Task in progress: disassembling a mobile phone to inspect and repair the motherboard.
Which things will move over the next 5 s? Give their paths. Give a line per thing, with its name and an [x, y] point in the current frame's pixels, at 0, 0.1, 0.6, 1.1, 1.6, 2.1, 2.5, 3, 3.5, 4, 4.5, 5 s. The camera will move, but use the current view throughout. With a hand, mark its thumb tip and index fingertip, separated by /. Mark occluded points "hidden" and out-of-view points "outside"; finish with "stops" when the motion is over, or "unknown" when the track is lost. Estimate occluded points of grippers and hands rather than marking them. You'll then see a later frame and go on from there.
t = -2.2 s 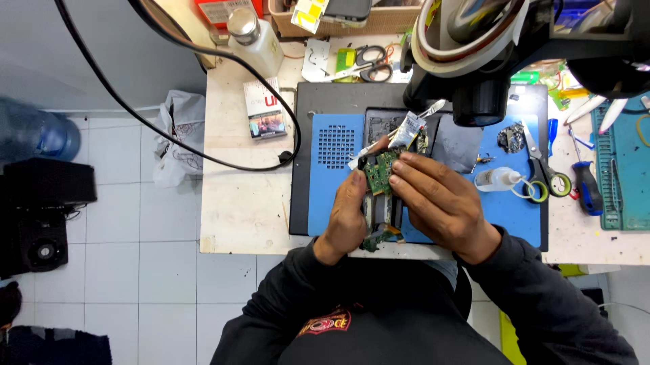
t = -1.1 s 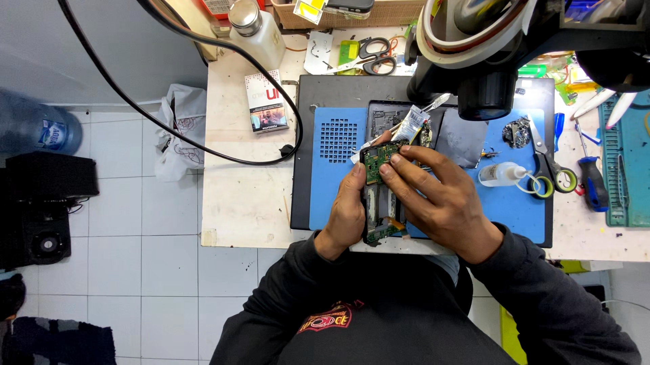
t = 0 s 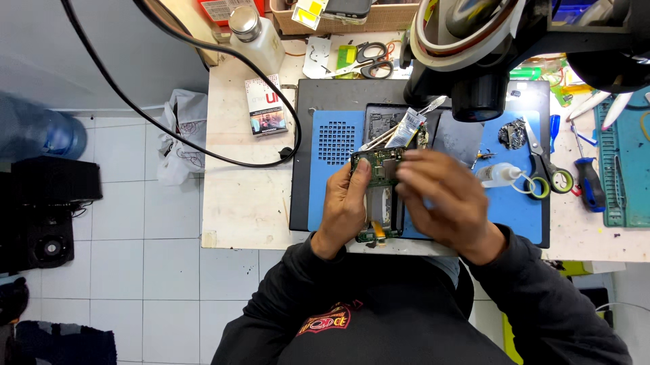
opened phone chassis: [378, 197] [383, 197] [387, 200] [387, 195] [387, 193] [384, 193] [388, 191] [397, 190] [395, 190] [396, 191] [399, 191] [404, 186]
green phone motherboard: [379, 167] [384, 171] [388, 176] [386, 171] [385, 171] [381, 164] [387, 167] [397, 172] [395, 168] [396, 172] [397, 172] [402, 160]
left hand: [362, 165]/[376, 185] [364, 169]/[376, 193] [380, 168]/[390, 163] [380, 161]/[388, 164] [379, 161]/[387, 161] [375, 153]/[382, 157] [384, 160]/[392, 160] [398, 177]/[399, 168] [389, 164]/[391, 179] [393, 167]/[400, 165] [394, 170]/[400, 164] [418, 183]/[397, 143]
right hand: [395, 184]/[392, 173] [423, 168]/[433, 146] [395, 162]/[392, 153] [397, 165]/[398, 136] [407, 160]/[398, 155] [401, 156]/[392, 164] [395, 164]/[390, 166] [402, 166]/[399, 170] [411, 160]/[403, 171] [414, 162]/[407, 154] [417, 162]/[407, 148] [411, 138]/[390, 128]

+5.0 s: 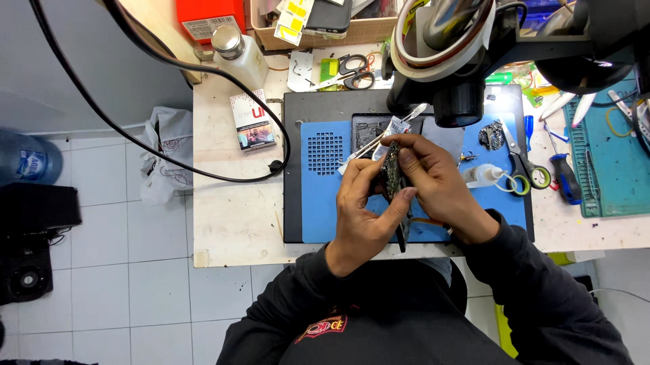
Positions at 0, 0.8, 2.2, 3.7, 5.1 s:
left hand: [410, 189]/[387, 151] [397, 181]/[390, 152] [361, 172]/[366, 161] [368, 171]/[368, 163] [376, 172]/[374, 169]
right hand: [400, 146]/[379, 137] [397, 158]/[392, 150] [398, 162]/[397, 156] [397, 166]/[397, 157] [400, 177]/[407, 158]

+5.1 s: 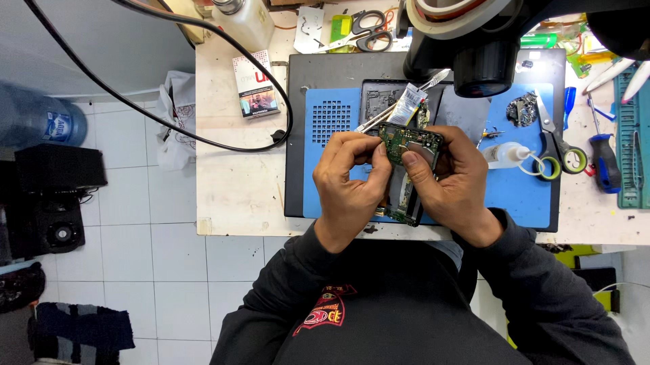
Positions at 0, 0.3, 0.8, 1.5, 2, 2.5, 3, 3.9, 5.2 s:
left hand: [381, 145]/[380, 142] [379, 144]/[381, 142] [380, 144]/[381, 140] [366, 137]/[378, 130] [373, 140]/[378, 134] stops
right hand: [410, 152]/[420, 131] [410, 151]/[420, 130] [411, 152]/[421, 132] [413, 136]/[412, 126] [407, 135]/[408, 126] stops

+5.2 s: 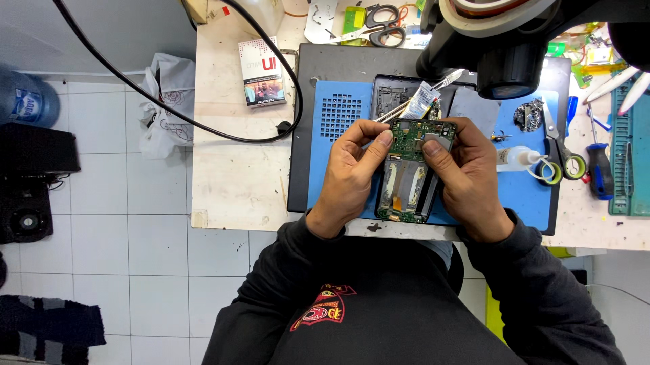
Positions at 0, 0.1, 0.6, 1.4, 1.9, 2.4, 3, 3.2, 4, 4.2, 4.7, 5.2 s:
right hand: [426, 137]/[426, 128] [426, 137]/[427, 128] [428, 133]/[428, 126] [426, 136]/[427, 125] [426, 137]/[427, 127] [425, 138]/[428, 127] [427, 136]/[428, 125] [427, 137]/[427, 128] [425, 137]/[426, 128] [428, 137]/[427, 126] [427, 138]/[429, 119] [408, 145]/[408, 134]

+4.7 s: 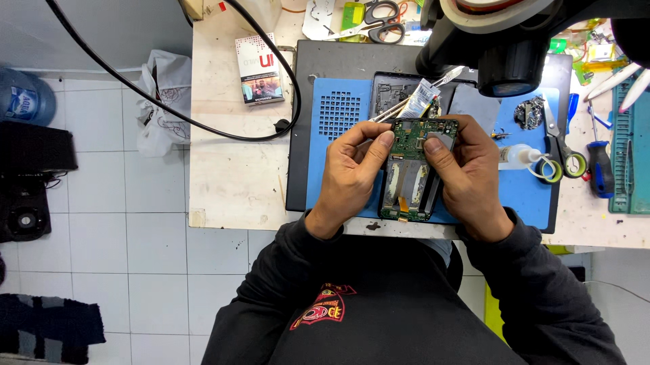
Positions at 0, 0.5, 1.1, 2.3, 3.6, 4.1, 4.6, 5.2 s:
right hand: [427, 136]/[429, 117] [408, 143]/[407, 132] [407, 145]/[402, 132] [408, 145]/[402, 133] stops

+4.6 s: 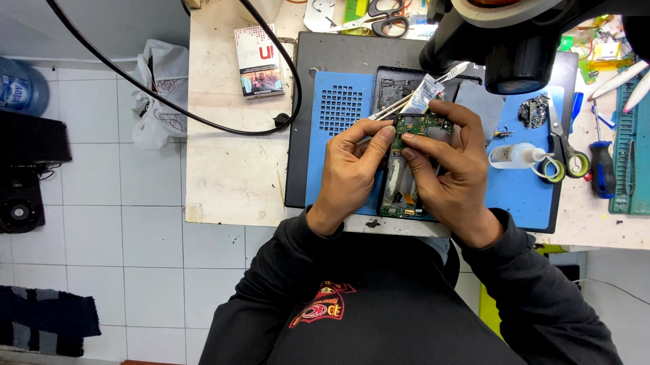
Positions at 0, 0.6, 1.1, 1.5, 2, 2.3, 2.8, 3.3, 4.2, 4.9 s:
opened phone chassis: [414, 167] [412, 168] [412, 169] [415, 168] [414, 170] [415, 168] [418, 170] [407, 166] [401, 151] [404, 157]
green phone motherboard: [422, 135] [422, 137] [420, 137] [420, 138] [420, 138] [418, 136] [417, 140] [405, 134] [394, 119] [399, 126]
left hand: [390, 130]/[396, 123] [394, 131]/[397, 125] [392, 131]/[396, 126] [392, 135]/[394, 130] [395, 136]/[394, 133] [392, 134]/[393, 133] [394, 139]/[394, 138] [380, 134]/[382, 136] [367, 124]/[371, 122] [375, 135]/[378, 131]
right hand: [408, 143]/[406, 130] [408, 146]/[404, 134] [406, 146]/[414, 125] [408, 145]/[418, 120] [404, 149]/[427, 111] [404, 151]/[429, 109] [408, 155]/[434, 105] [422, 166]/[445, 106] [433, 152]/[425, 132] [431, 141]/[423, 136]

